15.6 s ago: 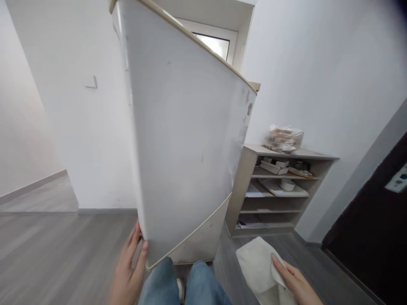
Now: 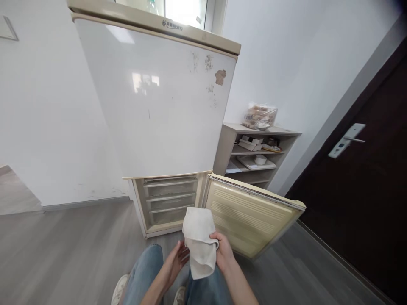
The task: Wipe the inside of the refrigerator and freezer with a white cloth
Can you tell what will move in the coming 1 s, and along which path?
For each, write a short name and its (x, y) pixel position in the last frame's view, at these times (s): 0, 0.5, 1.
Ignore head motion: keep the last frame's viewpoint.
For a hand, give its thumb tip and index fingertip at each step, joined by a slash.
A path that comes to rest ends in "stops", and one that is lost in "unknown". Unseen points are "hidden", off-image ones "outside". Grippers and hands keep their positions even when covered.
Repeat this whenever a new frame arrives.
white cloth: (200, 241) (192, 242) (190, 232)
left hand: (178, 242)/(188, 240) (188, 234)/(192, 225) (186, 230)/(192, 225)
right hand: (210, 236)/(203, 229) (191, 246)/(196, 219) (188, 253)/(191, 228)

